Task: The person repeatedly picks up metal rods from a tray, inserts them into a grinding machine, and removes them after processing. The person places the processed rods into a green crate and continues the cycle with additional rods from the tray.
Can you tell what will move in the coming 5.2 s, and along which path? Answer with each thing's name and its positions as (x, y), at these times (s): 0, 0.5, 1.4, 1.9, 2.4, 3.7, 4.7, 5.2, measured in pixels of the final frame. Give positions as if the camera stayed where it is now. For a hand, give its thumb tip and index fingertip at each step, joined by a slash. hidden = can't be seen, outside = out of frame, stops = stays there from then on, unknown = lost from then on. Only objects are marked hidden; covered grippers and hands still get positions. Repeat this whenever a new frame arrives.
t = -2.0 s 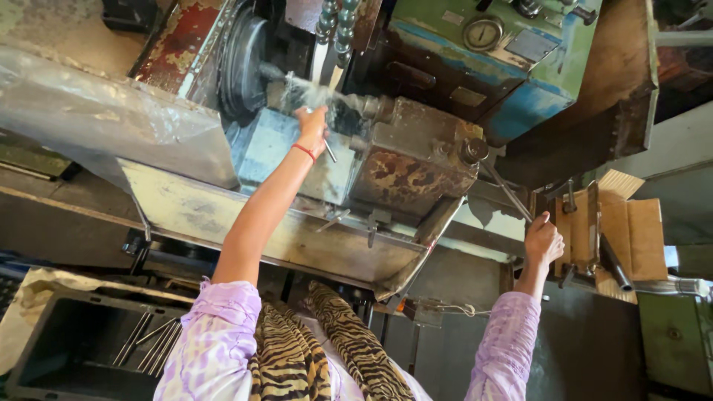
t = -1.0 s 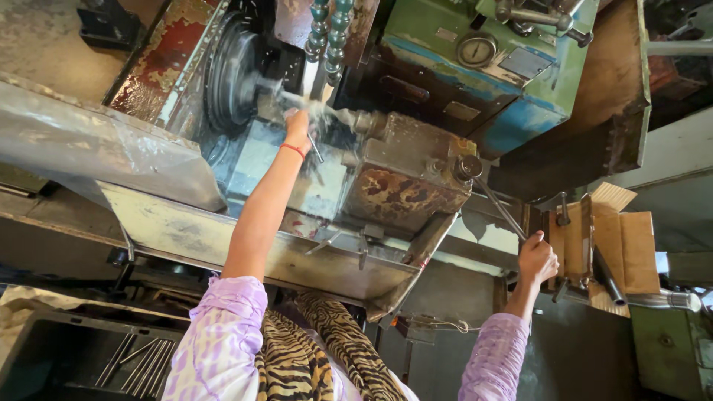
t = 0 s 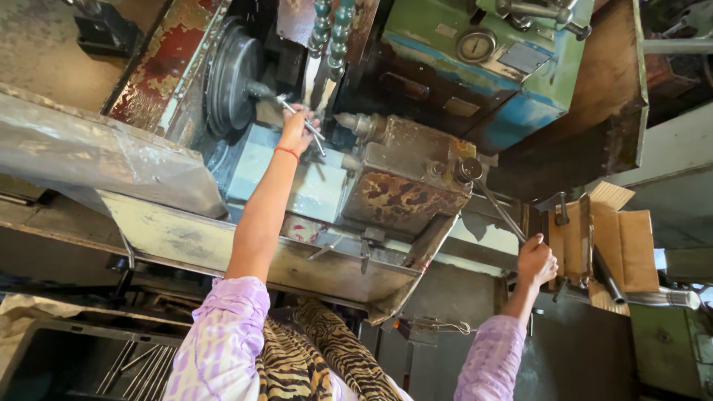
long steel tailstock lever: (501, 209) (502, 209) (500, 216) (511, 224) stops
steel rod: (303, 120) (320, 113) (298, 111) (297, 101) (202, 237) (126, 393) (134, 358) (108, 399)
steel rod: (315, 137) (328, 111) (305, 108) (309, 107) (309, 107) hidden hidden hidden
ring-headed metal drive clamp: (282, 101) (294, 94) (270, 103) (268, 70) (192, 244) (122, 380) (100, 367) (104, 365)
ring-headed metal drive clamp: (301, 110) (307, 92) (279, 95) (273, 100) (263, 106) hidden hidden hidden
short steel pin tool: (365, 258) (365, 258) (365, 258) (365, 258) (365, 258) outside (241, 374) (356, 250)
left hand: (312, 101)/(300, 95) (329, 102)/(310, 86) (304, 97)/(280, 88) (295, 78)/(286, 80) (214, 240)/(215, 256) (83, 377)/(87, 359) (58, 350)/(66, 360) (118, 358)/(113, 370)
right hand: (540, 232)/(534, 246) (546, 228)/(540, 244) (536, 234)/(532, 250) (472, 324)/(472, 330) (451, 301)/(453, 304) (146, 396)/(153, 388) (277, 329)/(271, 330) (356, 238)/(363, 236)

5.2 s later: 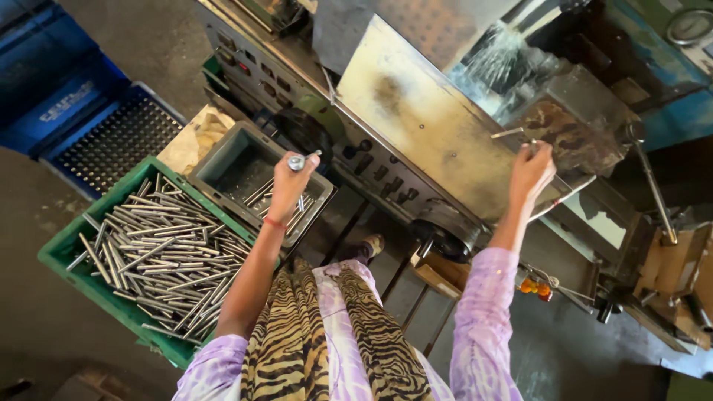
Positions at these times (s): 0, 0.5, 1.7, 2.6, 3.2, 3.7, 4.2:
steel rod: (299, 184) (289, 182) (297, 217) hidden hidden hidden hidden
steel rod: hidden hidden hidden (239, 222) (318, 223) (340, 203) (360, 189)
ring-headed metal drive clamp: (297, 163) (290, 178) (357, 149) (341, 200) (325, 193) (346, 198) (364, 187)
left hand: (316, 158)/(307, 166) (309, 170)/(305, 186) (298, 223)/(300, 221) (237, 234)/(237, 229) (327, 202)/(327, 184) (354, 211)/(346, 199) (383, 195)/(375, 189)
right hand: (522, 144)/(528, 145) (330, 177)/(326, 187) (376, 165)/(379, 160) (359, 213)/(362, 207) (352, 204)/(350, 196) (377, 198)/(362, 212) (385, 207)/(392, 204)

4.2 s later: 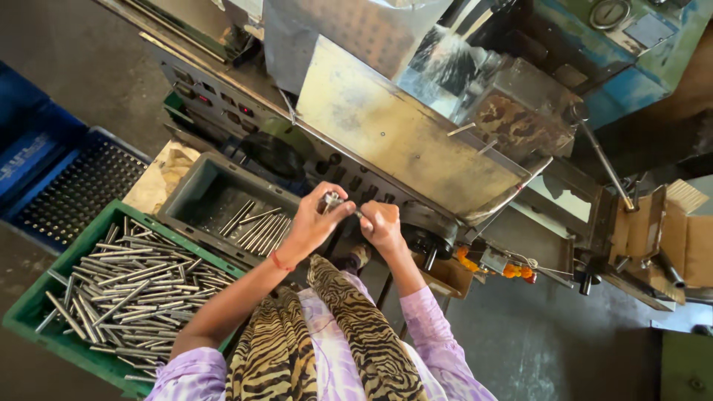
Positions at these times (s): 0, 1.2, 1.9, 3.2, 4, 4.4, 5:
steel rod: hidden hidden (453, 44) (444, 64) (440, 56) (429, 48) (430, 44)
steel rod: (330, 202) (391, 181) (441, 82) (444, 67) (444, 58) (435, 49) (438, 46)
ring-headed metal drive clamp: (333, 199) (404, 161) (437, 51) (441, 41) (433, 37) (418, 33) (421, 31)
left hand: (352, 205)/(344, 200) (429, 167)/(421, 168) (455, 42)/(444, 41) (455, 39)/(445, 32) (450, 39)/(436, 32) (440, 32)/(421, 28) (441, 28)/(423, 26)
right hand: (357, 216)/(364, 212) (438, 191)/(439, 205) (628, 179)/(627, 194) (629, 194)/(616, 208) (631, 194)/(616, 209) (625, 195)/(611, 212) (606, 207)/(614, 213)

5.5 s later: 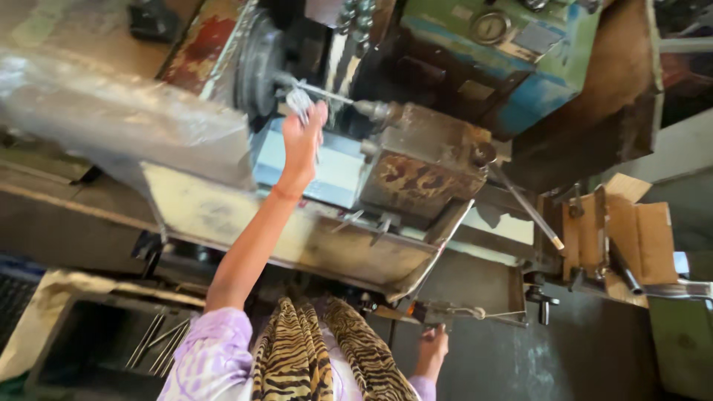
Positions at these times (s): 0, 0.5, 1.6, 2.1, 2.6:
steel rod: (310, 131) (200, 275) (102, 386) (177, 382) hidden
ring-headed metal drive clamp: (297, 101) (199, 283) (94, 382) (179, 337) (219, 350)
left hand: (319, 108)/(312, 122) (217, 273)/(193, 276) (100, 360)/(118, 368) (173, 385)/(177, 383) outside
right hand: (452, 327)/(445, 330) (360, 291)/(357, 288) (122, 365)/(124, 353) (214, 336)/(217, 324) (247, 350)/(251, 338)

